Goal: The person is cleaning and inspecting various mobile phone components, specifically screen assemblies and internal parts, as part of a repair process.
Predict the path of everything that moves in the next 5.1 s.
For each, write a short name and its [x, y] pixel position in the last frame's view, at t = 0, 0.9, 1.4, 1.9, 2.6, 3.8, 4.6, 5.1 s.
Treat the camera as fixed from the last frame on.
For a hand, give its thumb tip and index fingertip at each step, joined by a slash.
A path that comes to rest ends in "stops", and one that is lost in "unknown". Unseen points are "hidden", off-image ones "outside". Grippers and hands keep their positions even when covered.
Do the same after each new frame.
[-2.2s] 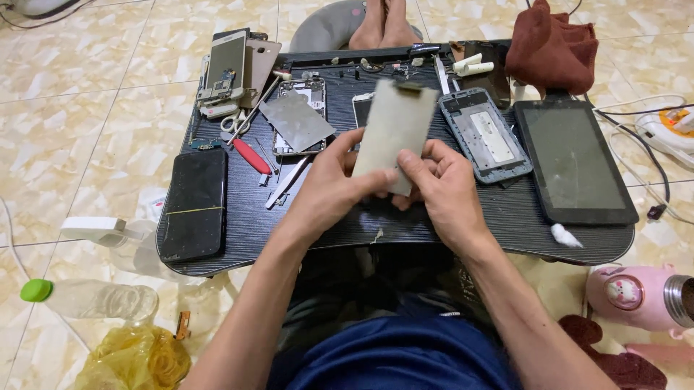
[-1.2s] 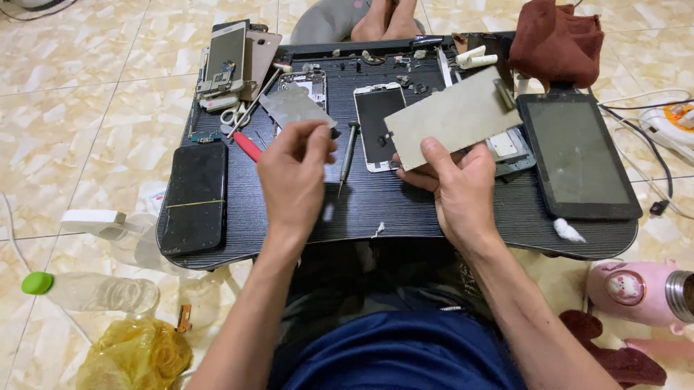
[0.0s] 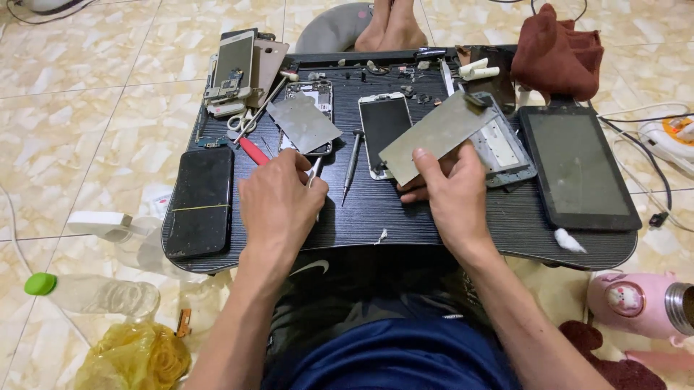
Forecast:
silver LCD panel with flex cable: [438, 136] [399, 149] [386, 148] [394, 150] [396, 141] stops
metal tweezers: [314, 172] [320, 170] [318, 173] [310, 176] [295, 195] [334, 145] [341, 162] [346, 165]
left hand: [311, 182]/[306, 174] [326, 174]/[318, 170] [325, 181]/[316, 174] [305, 185]/[307, 178] [312, 220]/[299, 207] [330, 154]/[328, 149] [337, 174]/[339, 160] [344, 178]/[349, 163]
right hand: [420, 150]/[429, 149] [401, 164]/[438, 156] [401, 172]/[423, 153] [408, 174]/[428, 156] [413, 174]/[430, 155] [410, 176]/[426, 152] [408, 177]/[426, 153] [411, 171]/[427, 158]

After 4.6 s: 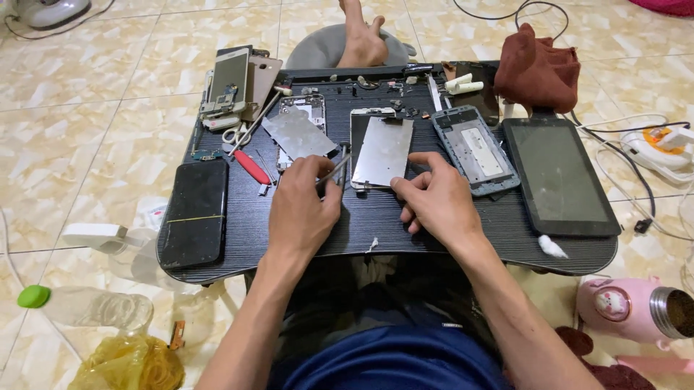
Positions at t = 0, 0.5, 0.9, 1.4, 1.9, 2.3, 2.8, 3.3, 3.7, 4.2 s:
silver LCD panel with flex cable: [383, 152] [384, 150] [381, 153] [363, 157] stops
metal tweezers: [333, 171] [335, 174] [314, 176] [284, 188] stops
black phone with rubber band: [197, 214] [197, 214] [197, 214] [210, 213] [201, 221] [188, 216] [155, 222] [140, 225] stops
clear spray bottle with white trigger: [130, 252] [130, 252] [130, 252] [130, 252] [130, 252] [130, 252] [130, 252] [134, 264] [118, 273] [52, 299]
left hand: [330, 183]/[332, 169] [337, 186]/[342, 172] [322, 180]/[325, 162] [195, 160]/[193, 153] [167, 166]/[179, 173] [188, 167]/[189, 168] [154, 193]/[192, 198] [195, 221]/[216, 222] [199, 230]/[206, 234] [201, 219]/[182, 227]
right hand: [398, 185]/[416, 162] [401, 179]/[417, 166] [396, 175]/[417, 166] [300, 167]/[298, 153] [250, 205]/[247, 187] [219, 248]/[216, 214] [228, 242]/[228, 211] [231, 241]/[230, 210] [231, 240]/[230, 211] [237, 233]/[236, 209]

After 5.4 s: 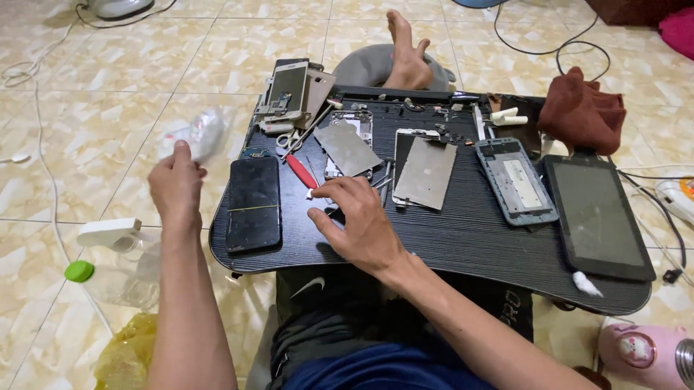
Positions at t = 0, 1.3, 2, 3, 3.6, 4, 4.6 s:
plastic bag of cotton wool: [197, 136] [367, 189] [359, 181] [356, 194] [230, 131] [198, 151] [201, 231]
small cotton tuft: hidden hidden hidden [394, 152] [405, 146] [372, 156] [363, 159]
left hand: [182, 144]/[190, 157] [369, 178]/[311, 132] [360, 167]/[335, 149] [368, 184]/[347, 164] [202, 125]/[190, 130] [184, 163]/[158, 173] [299, 133]/[297, 120]
right hand: [312, 210]/[312, 194] [385, 155]/[379, 152] [400, 154]/[391, 157] [396, 142]/[388, 148] [414, 143]/[404, 133] [378, 158]/[376, 149] [369, 165]/[376, 163]

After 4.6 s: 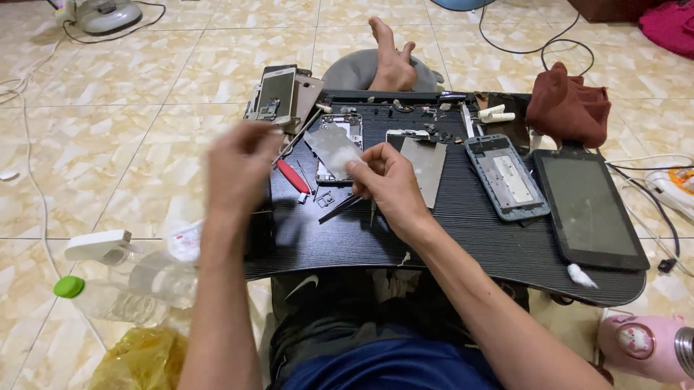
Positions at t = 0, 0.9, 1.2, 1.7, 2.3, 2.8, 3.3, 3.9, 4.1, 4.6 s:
small cotton tuft: [345, 160] [350, 151] [352, 144] [378, 137] [303, 159] [292, 158] [289, 160] [285, 164] [254, 178] [213, 197]
torn cotton wad: hidden hidden hidden [329, 138] hidden hidden hidden hidden hidden [292, 152]
left hand: [278, 139]/[276, 126] [345, 144]/[344, 145] [344, 140]/[345, 145] [316, 138]/[311, 143] [294, 160]/[289, 157] [277, 160]/[274, 156] [285, 157]/[278, 160] [235, 161]/[232, 155] [168, 194]/[165, 187] [123, 262]/[100, 284]
right hand: [351, 166]/[358, 163] [359, 146]/[355, 146] [367, 141]/[361, 147] [391, 130]/[389, 135] [313, 154]/[313, 158] [310, 164]/[297, 161] [309, 163]/[299, 161] [291, 154]/[280, 155] [260, 175]/[244, 173] [190, 205]/[195, 201]

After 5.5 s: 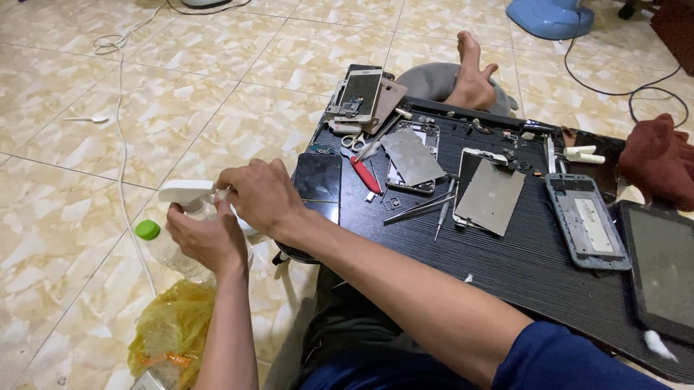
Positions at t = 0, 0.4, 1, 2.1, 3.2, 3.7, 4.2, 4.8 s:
metal tweezers: [419, 209] [419, 209] [419, 209] [419, 209] [419, 209] [419, 209] [426, 207] [433, 206]
small cotton tuft: [221, 194] [229, 192] hidden hidden hidden [503, 189] [513, 198] [505, 199]
clear spray bottle with white trigger: [202, 216] [206, 214] [208, 215] [206, 214] [256, 236] stops
left hand: [224, 199]/[180, 201] [226, 202]/[190, 202] [231, 200]/[190, 204] [228, 196]/[190, 204] [421, 153]/[426, 139] [491, 203]/[499, 186] [464, 188]/[464, 180] [418, 213]/[410, 201]
right hand: [232, 193]/[220, 190] [233, 193]/[230, 191] [231, 186]/[229, 183] [238, 195]/[239, 197] [413, 170]/[412, 168] [502, 198]/[502, 184] [515, 207]/[516, 194] [510, 206]/[512, 195]

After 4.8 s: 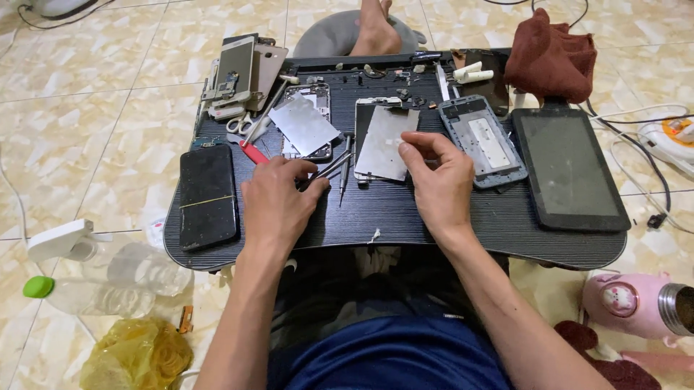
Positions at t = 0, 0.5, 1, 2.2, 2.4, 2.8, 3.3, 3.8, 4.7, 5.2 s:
metal tweezers: [329, 170] [328, 156] [361, 161] [361, 143] [360, 139] [357, 137] [377, 152] [385, 154] [388, 164] [390, 163]
small cotton tuft: [398, 142] [395, 144] [387, 151] [380, 135] [379, 133] [375, 130] [396, 149] [400, 152] [406, 162] [407, 163]
white-framed phone screen: [364, 124] [364, 124] [364, 124] [364, 124] [364, 124] [371, 129] [380, 150] stops
left hand: [326, 180]/[316, 171] [328, 168]/[330, 161] [355, 170]/[355, 167] [352, 148]/[352, 150] [351, 143]/[350, 146] [350, 143]/[349, 144] [367, 150]/[368, 153] [372, 149]/[371, 159] [378, 166]/[378, 166] [377, 168]/[380, 161]
right hand: [403, 147]/[404, 136] [400, 150]/[399, 140] [394, 159]/[391, 147] [396, 178]/[417, 134] [391, 168]/[421, 125] [377, 170]/[424, 117] [390, 189]/[425, 127] [391, 189]/[426, 129] [405, 163]/[408, 159] [407, 168]/[408, 162]

